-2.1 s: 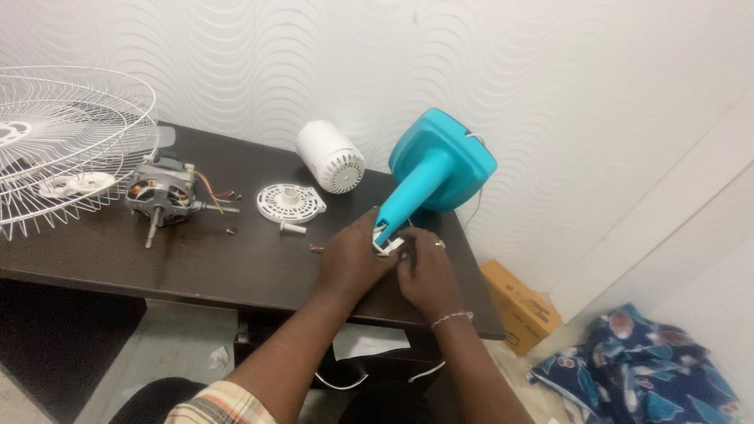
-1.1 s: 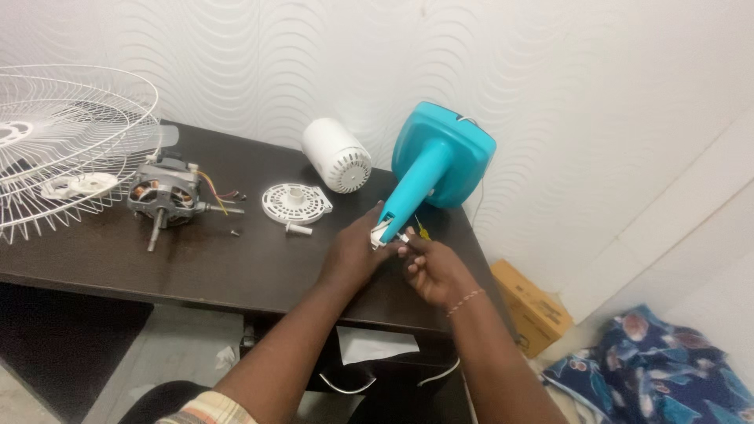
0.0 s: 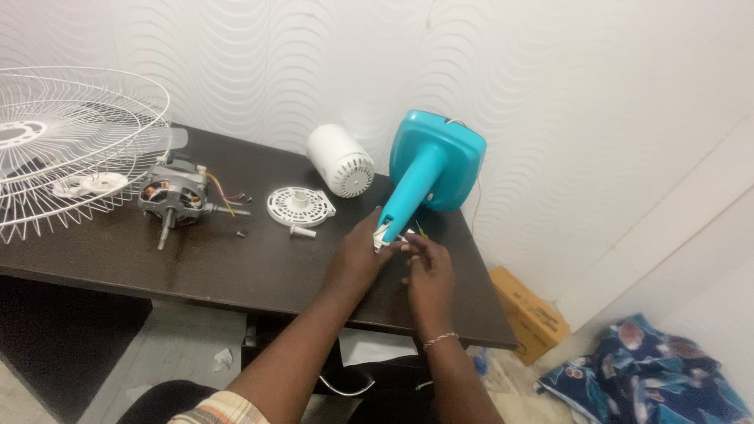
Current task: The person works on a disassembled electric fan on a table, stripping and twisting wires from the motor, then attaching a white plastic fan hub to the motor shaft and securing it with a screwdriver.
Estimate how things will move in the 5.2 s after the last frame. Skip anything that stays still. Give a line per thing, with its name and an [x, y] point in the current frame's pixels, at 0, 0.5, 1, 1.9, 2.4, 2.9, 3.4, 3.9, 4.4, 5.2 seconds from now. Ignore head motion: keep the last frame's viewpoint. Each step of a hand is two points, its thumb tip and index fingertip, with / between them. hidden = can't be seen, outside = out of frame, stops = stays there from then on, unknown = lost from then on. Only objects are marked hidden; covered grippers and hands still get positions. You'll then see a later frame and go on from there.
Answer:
teal fan base with stand column: [429, 167] [429, 167] [432, 168] [436, 170] [416, 159] [410, 154] stops
white plastic tightening knob: [406, 237] [404, 241] [410, 239] [404, 238] [389, 220] [380, 217] stops
left hand: [401, 242]/[381, 208] [405, 255]/[378, 208] [406, 259]/[382, 205] [408, 252]/[383, 210] [394, 223]/[370, 203] [385, 215]/[371, 199] [382, 211]/[367, 202] [373, 203]/[360, 208] [360, 197]/[355, 211] [360, 195]/[354, 211]
right hand: [415, 257]/[409, 241] [416, 256]/[411, 235] [404, 245]/[411, 236] [406, 239]/[406, 231] [396, 216]/[389, 211] [388, 210]/[379, 208] [392, 208]/[391, 215] [384, 212]/[385, 204] [394, 223]/[384, 219] [389, 233]/[377, 226]

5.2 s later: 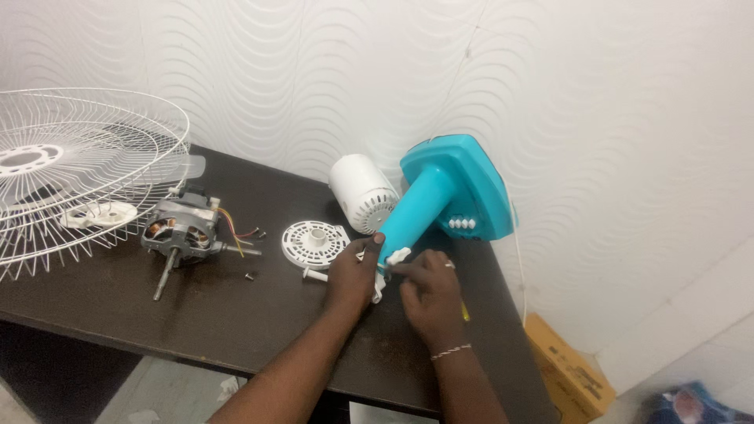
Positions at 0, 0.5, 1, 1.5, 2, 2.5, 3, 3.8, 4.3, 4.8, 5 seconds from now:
right hand: [408, 281]/[395, 272] [411, 277]/[394, 263] [414, 277]/[401, 250] [427, 271]/[413, 258] [423, 273]/[417, 283] [423, 280]/[414, 251] [430, 273]/[419, 283] [435, 273]/[418, 258] [425, 276]/[407, 252] [413, 277]/[415, 238] [392, 277]/[412, 238]

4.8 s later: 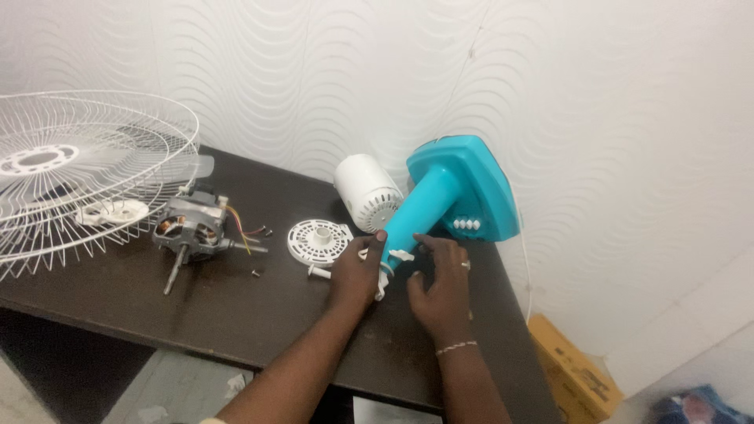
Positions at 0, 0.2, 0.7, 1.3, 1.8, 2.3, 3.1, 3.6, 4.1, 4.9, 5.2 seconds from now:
teal fan base with stand column: [445, 191] [447, 193] [472, 213] [468, 218] [459, 213] stops
white plastic tightening knob: [403, 256] [403, 256] [413, 279] [393, 283] [388, 277] stops
white cable with red and yellow wires: hidden hidden [381, 265] [356, 268] [349, 260] [343, 263] [322, 272] [300, 317] [347, 306] [312, 322] [281, 223]
left hand: [380, 235]/[372, 249] [385, 238]/[371, 241] [398, 271]/[382, 255] [369, 285]/[361, 258] [358, 297]/[345, 258] [354, 288]/[336, 277] [314, 247]/[319, 242] [312, 260]/[311, 256] [290, 256]/[289, 244] [309, 290]/[304, 299] [259, 239]/[257, 227]
right hand: [418, 276]/[420, 237] [398, 276]/[417, 237] [421, 245]/[437, 232] [445, 238]/[433, 234] [450, 237]/[447, 237] [432, 243]/[450, 233] [423, 243]/[448, 234] [430, 245]/[452, 242] [377, 286]/[358, 263] [322, 279]/[320, 274] [301, 225]/[308, 217]

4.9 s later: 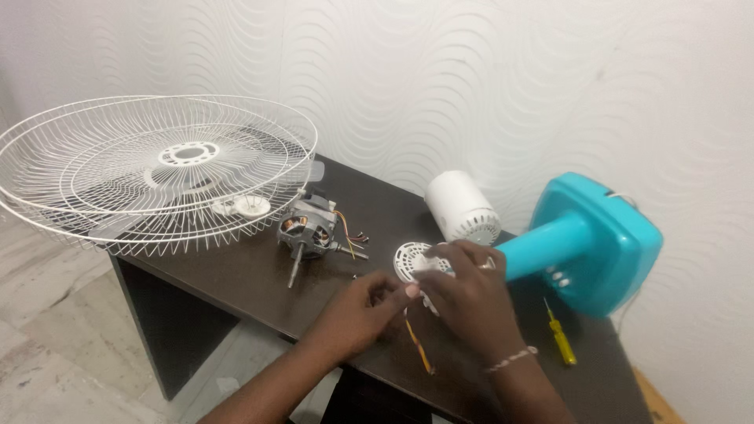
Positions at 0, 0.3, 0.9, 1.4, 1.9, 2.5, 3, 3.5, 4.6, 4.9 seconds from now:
white cable with red and yellow wires: [410, 326] [388, 229] [396, 200] [381, 213] [384, 216] [381, 214] [384, 211] [382, 213] [379, 215] [376, 217]
left hand: [411, 295]/[402, 303] [370, 241]/[366, 230] [382, 185]/[383, 183] [382, 200]/[385, 197] [375, 195]/[375, 198] [373, 200]/[372, 186] [371, 200]/[366, 190] [363, 206]/[367, 188] stops
right hand: [423, 286]/[422, 282] [407, 233]/[413, 226] [394, 206]/[398, 206] [378, 220]/[383, 223] [384, 224]/[388, 229] stops

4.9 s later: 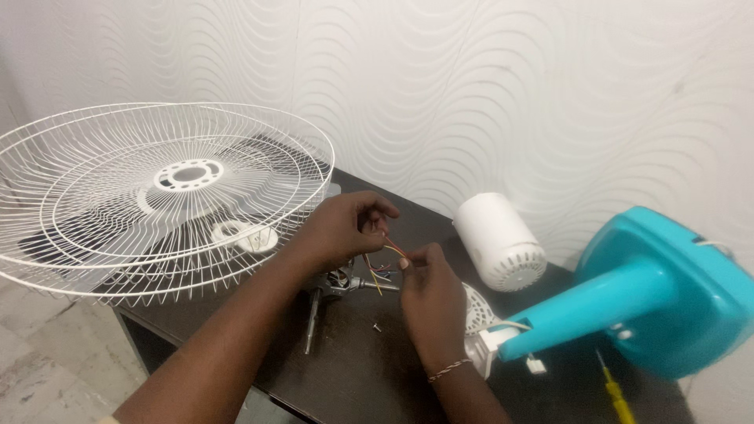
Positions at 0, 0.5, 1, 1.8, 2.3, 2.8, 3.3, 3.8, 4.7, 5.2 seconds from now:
white cable with red and yellow wires: [399, 252] [402, 253] [406, 254] [402, 252] [402, 246] [399, 258] [410, 267] [411, 268] [426, 251] [428, 252]
left hand: [383, 243]/[391, 216] [385, 237]/[381, 214] [383, 226]/[376, 209] [391, 230]/[379, 205] [397, 240]/[392, 216] [393, 254]/[392, 225] [384, 229]/[377, 210] [405, 246]/[406, 234] [396, 221]/[391, 217] [394, 277]/[400, 266]
right hand: [405, 260]/[414, 263] [408, 259]/[415, 259] [414, 259]/[420, 263] [409, 260]/[414, 264] [406, 248]/[402, 250] [396, 264]/[406, 267] [403, 263]/[416, 267] [401, 266]/[415, 268] [435, 246]/[434, 249] [433, 246]/[445, 233]

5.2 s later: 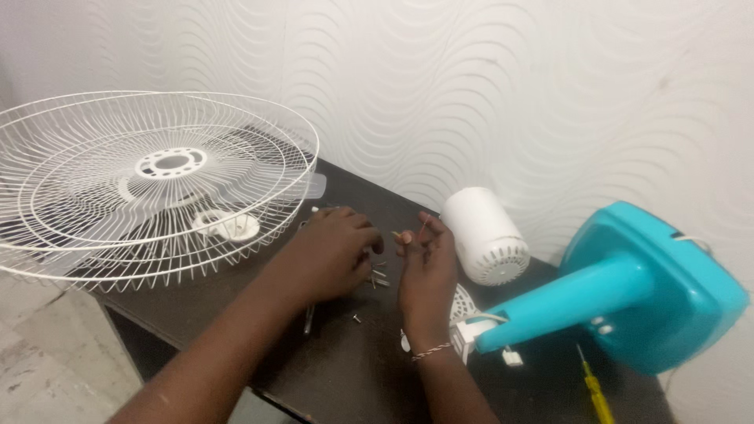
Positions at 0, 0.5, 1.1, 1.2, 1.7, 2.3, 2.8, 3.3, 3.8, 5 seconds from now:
white cable with red and yellow wires: [403, 237] [413, 238] [399, 252] [400, 254] [392, 260] [392, 270] stops
left hand: [368, 261]/[375, 250] [381, 280]/[378, 270] [385, 234]/[384, 225] [387, 238]/[388, 230] [382, 238]/[383, 228] [386, 250]/[389, 231] [377, 252]/[381, 239] [378, 264]/[380, 243] [381, 248]/[376, 240] [379, 261]/[380, 246]
right hand: [408, 230]/[421, 218] [413, 231]/[422, 217] [398, 233]/[412, 216] [400, 232]/[410, 216] [394, 238]/[413, 221] [397, 239]/[413, 222] [413, 240]/[427, 228] [417, 238]/[429, 227] [414, 236]/[423, 223] [413, 242]/[418, 234]

